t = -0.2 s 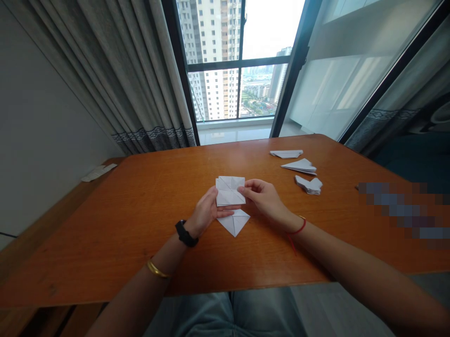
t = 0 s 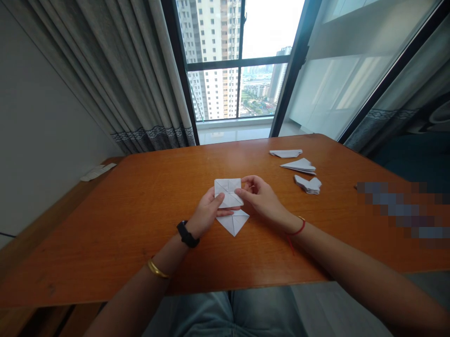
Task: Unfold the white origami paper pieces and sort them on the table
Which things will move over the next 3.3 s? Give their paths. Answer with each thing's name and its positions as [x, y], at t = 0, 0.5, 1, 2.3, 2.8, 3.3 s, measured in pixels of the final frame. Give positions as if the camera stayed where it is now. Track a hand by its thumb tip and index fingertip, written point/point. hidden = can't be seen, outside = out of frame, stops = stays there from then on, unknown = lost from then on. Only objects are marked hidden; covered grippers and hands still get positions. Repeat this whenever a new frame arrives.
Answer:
white folded origami squares: [229, 193] [204, 181] [217, 191] [228, 196] stops
white folded origami square: [233, 222] [233, 217] [229, 186] hidden hidden hidden
left hand: [226, 191]/[227, 187] [203, 184]/[201, 178] [221, 188]/[222, 183] [224, 206]/[224, 190] [227, 201]/[228, 199] [226, 201]/[226, 203]
right hand: [238, 188]/[241, 186] [237, 224]/[238, 206] [238, 187]/[244, 189] [234, 199]/[237, 201] [236, 198]/[237, 198] [236, 199]/[238, 201]

